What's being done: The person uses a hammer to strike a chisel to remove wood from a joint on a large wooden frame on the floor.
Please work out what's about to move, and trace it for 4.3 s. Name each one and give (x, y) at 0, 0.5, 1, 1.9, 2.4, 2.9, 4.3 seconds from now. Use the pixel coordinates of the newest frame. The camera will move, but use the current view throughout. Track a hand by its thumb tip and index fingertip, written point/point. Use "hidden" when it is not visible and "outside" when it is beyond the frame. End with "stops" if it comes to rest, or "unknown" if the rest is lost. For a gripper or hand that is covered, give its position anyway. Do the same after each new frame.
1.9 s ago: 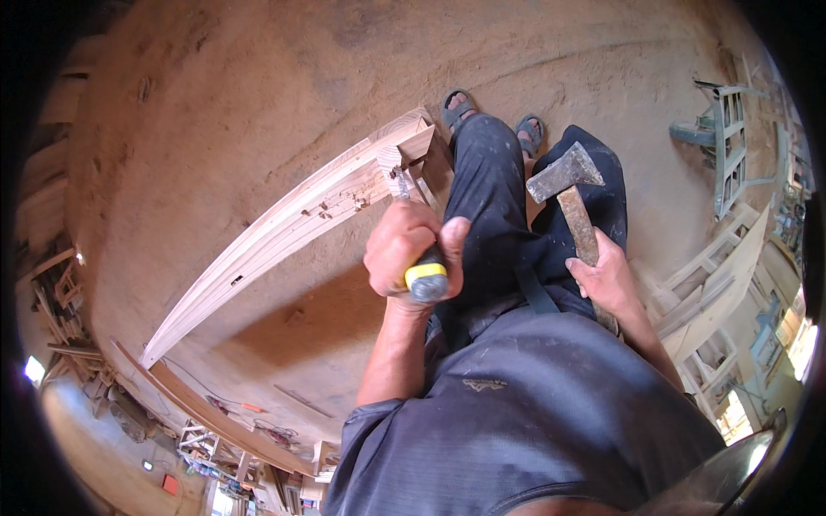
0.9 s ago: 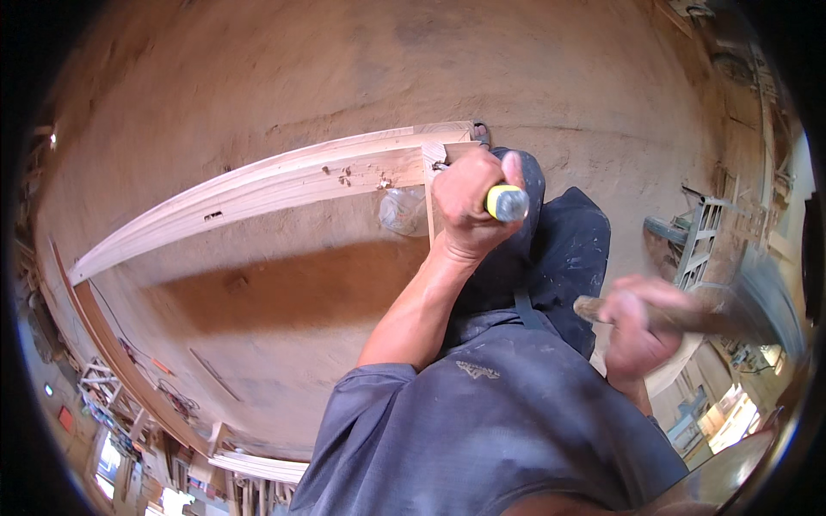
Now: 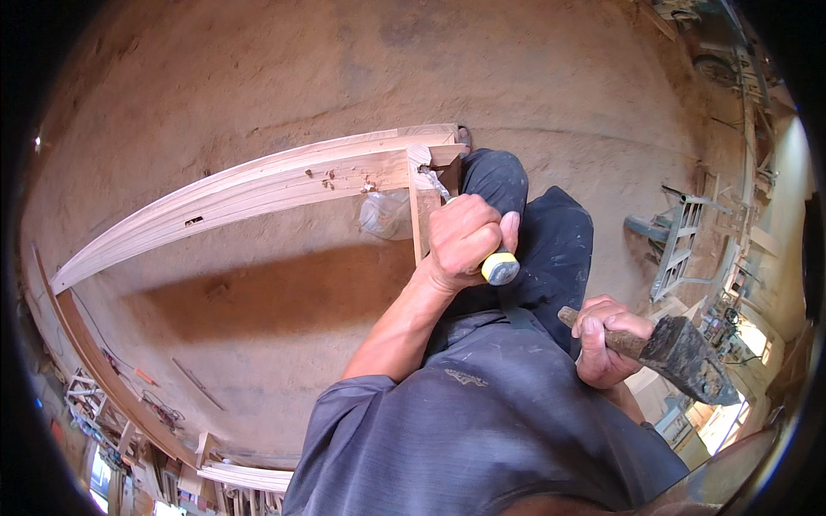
chisel with yellow and black handle: (490, 255) (475, 241) (474, 250) (476, 267) (473, 268) (470, 274) (478, 264)
hatchet-style hammer with wooden handle: (641, 348) (582, 307) (584, 273) (566, 270) (557, 275) (555, 276) (571, 252)
left hand: (511, 215)/(489, 242) (497, 197)/(480, 224) (502, 229)/(480, 239) (500, 232)/(489, 249) (497, 234)/(486, 250) (494, 240)/(483, 254) (500, 227)/(490, 243)
right hand: (591, 322)/(614, 325) (553, 318)/(565, 307) (557, 294)/(568, 276) (548, 300)/(558, 297) (545, 304)/(557, 300) (544, 305)/(553, 293) (550, 296)/(561, 284)

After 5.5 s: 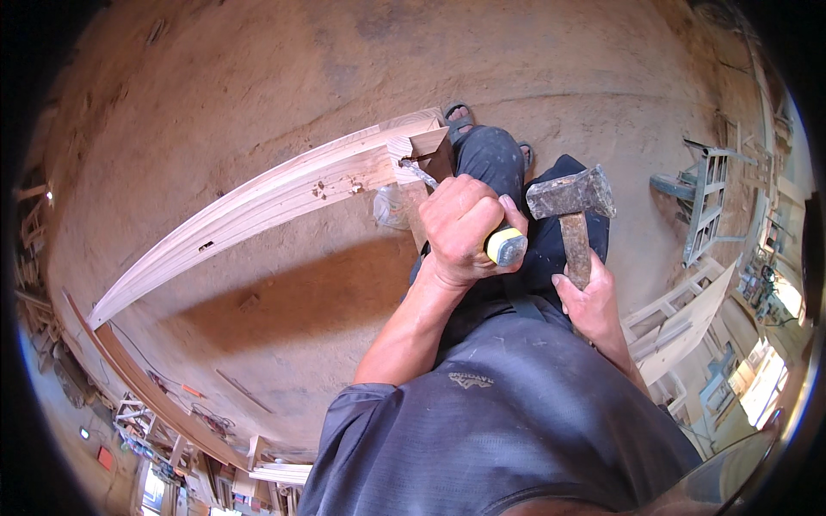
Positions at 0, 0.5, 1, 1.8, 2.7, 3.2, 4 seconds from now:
chisel with yellow and black handle: (493, 236) (496, 235) (496, 236) (484, 158) (482, 163) (461, 176) (406, 215)
hatchet-style hammer with wooden handle: (574, 232) (571, 233) (575, 236) (609, 217) (606, 236) (694, 388) (573, 230)
left hand: (503, 197)/(495, 216) (509, 199)/(496, 219) (505, 198)/(497, 216) (503, 139)/(486, 151) (498, 151)/(480, 158) (479, 155)/(461, 173) (418, 190)/(419, 211)
right hand: (558, 277)/(567, 261) (557, 278)/(565, 261) (558, 278)/(567, 265) (569, 250)/(579, 250) (591, 285)/(596, 278) (632, 333)/(642, 328) (555, 263)/(565, 264)

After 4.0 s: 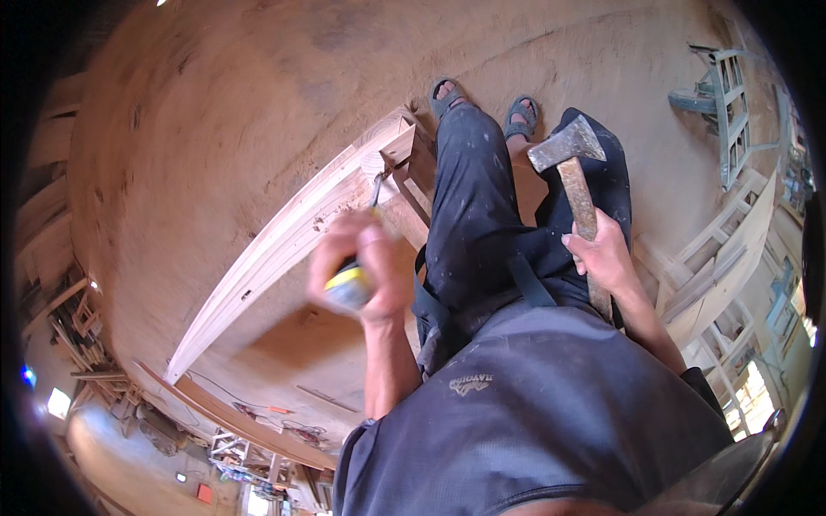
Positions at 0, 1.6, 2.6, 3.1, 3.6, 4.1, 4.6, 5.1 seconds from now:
chisel with yellow and black handle: (352, 264) (301, 240) (319, 211) (331, 211) (360, 266) (324, 229) (268, 240) (304, 232)
hatchet-style hammer with wooden handle: (577, 193) (314, 263) (253, 226) (379, 210) (554, 209) (550, 192) stops
left hand: (358, 236)/(363, 257) (315, 202)/(307, 215) (351, 176)/(343, 199) (353, 182)/(347, 182) (367, 220)/(370, 241) (313, 210)/(328, 218) (248, 234)/(234, 233) (328, 206)/(315, 210)
right hand: (565, 235)/(576, 233) (438, 215)/(435, 198) (451, 260)/(448, 243) (474, 218)/(476, 195) (552, 245)/(550, 230) (548, 233)/(547, 216) stops

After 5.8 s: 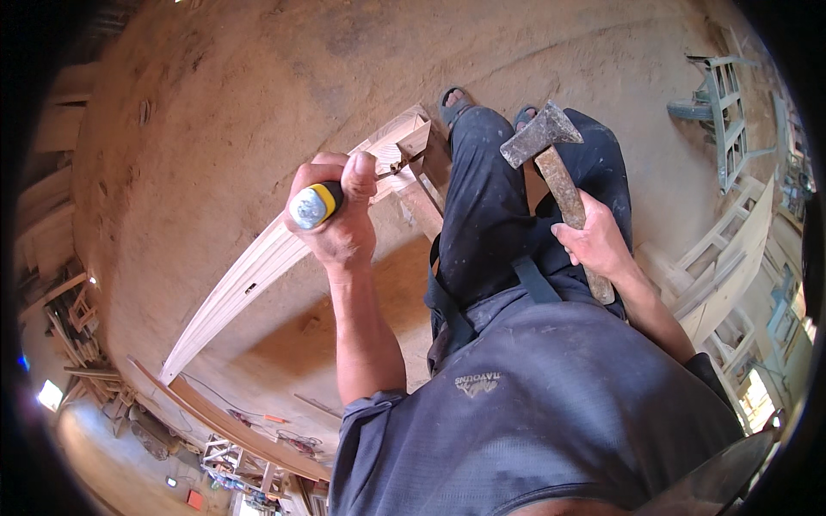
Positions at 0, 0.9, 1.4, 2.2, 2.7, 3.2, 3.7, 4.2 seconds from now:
chisel with yellow and black handle: (330, 196) (373, 162) (365, 180) (298, 215) (344, 194) (308, 183) (262, 170) (296, 196)
hatchet-style hammer with wooden handle: (560, 183) hidden (433, 168) (558, 179) (540, 166) (438, 186) (576, 190) (557, 192)
left hand: (361, 159)/(350, 180) (412, 138)/(395, 164) (403, 156)/(396, 143) (296, 191)/(294, 210) (376, 166)/(365, 182) (407, 151)/(397, 168) (289, 158)/(238, 134) (299, 168)/(287, 179)
right hand: (556, 227)/(555, 203) (740, 250)/(749, 261) (518, 187)/(518, 170) (557, 220)/(557, 203) (543, 212)/(543, 185) (523, 185)/(527, 170) (572, 234)/(572, 216) (563, 239)/(564, 220)

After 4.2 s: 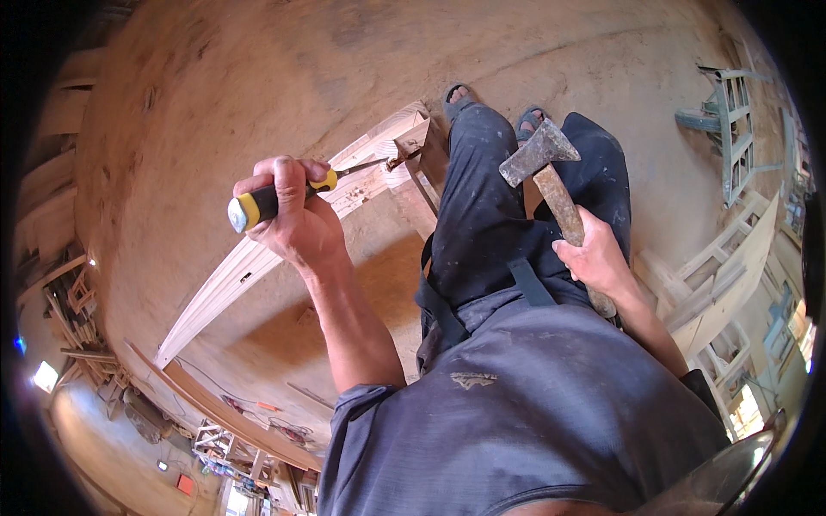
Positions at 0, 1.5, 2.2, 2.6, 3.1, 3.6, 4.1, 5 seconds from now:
chisel with yellow and black handle: (287, 193) (455, 198) (401, 204) (399, 238) (291, 213) (301, 201) (348, 197) (421, 177)
hatchet-style hammer with wooden handle: (555, 196) (641, 312) (661, 289) (549, 222) (602, 209) (595, 199) (590, 197) (502, 136)
left hand: (290, 165)/(278, 176) (456, 160)/(447, 187) (412, 166)/(406, 187) (414, 200)/(405, 214) (290, 199)/(288, 206) (253, 184)/(274, 195) (363, 160)/(342, 170) (443, 149)/(422, 162)
right hand: (558, 244)/(561, 225) (565, 264)/(576, 273) (546, 272)/(561, 289) (542, 255)/(553, 236) (580, 245)/(592, 242) (578, 240)/(590, 235) (576, 236)/(586, 232) (531, 189)/(535, 158)

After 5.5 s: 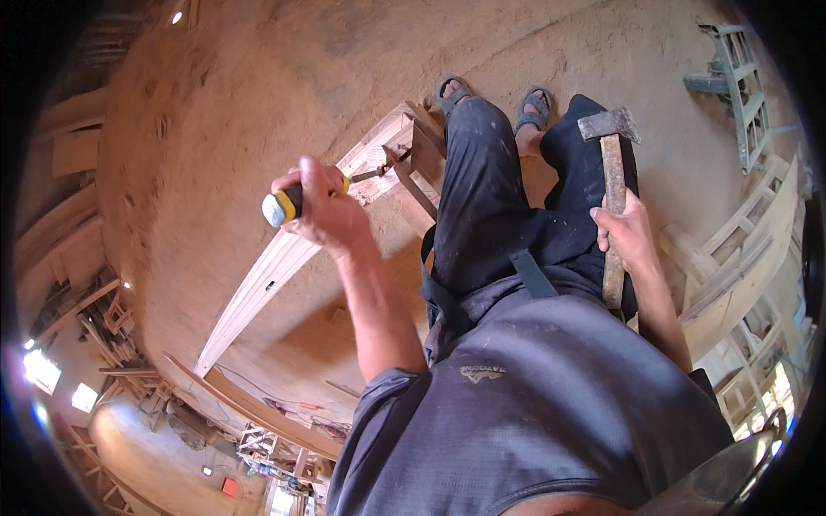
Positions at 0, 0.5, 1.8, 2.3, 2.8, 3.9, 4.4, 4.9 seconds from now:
chisel with yellow and black handle: (306, 197) (296, 229) (295, 225) (383, 254) (454, 216) (415, 251) (292, 187) (308, 180)
hatchet-style hammer with wooden handle: (614, 178) (603, 173) (602, 176) (594, 170) (580, 172) (593, 323) (357, 84) (269, 177)
left hand: (322, 159)/(316, 181) (263, 220)/(282, 234) (265, 223)/(279, 235) (391, 201)/(389, 226) (452, 170)/(442, 196) (417, 202)/(409, 230) (305, 154)/(306, 168) (323, 150)/(322, 159)
right hand: (595, 209)/(605, 207) (588, 210)/(596, 203) (588, 213)/(594, 203) (582, 209)/(590, 198) (573, 215)/(578, 200) (532, 266)/(540, 270) (399, 194)/(399, 162) (393, 191)/(368, 165)

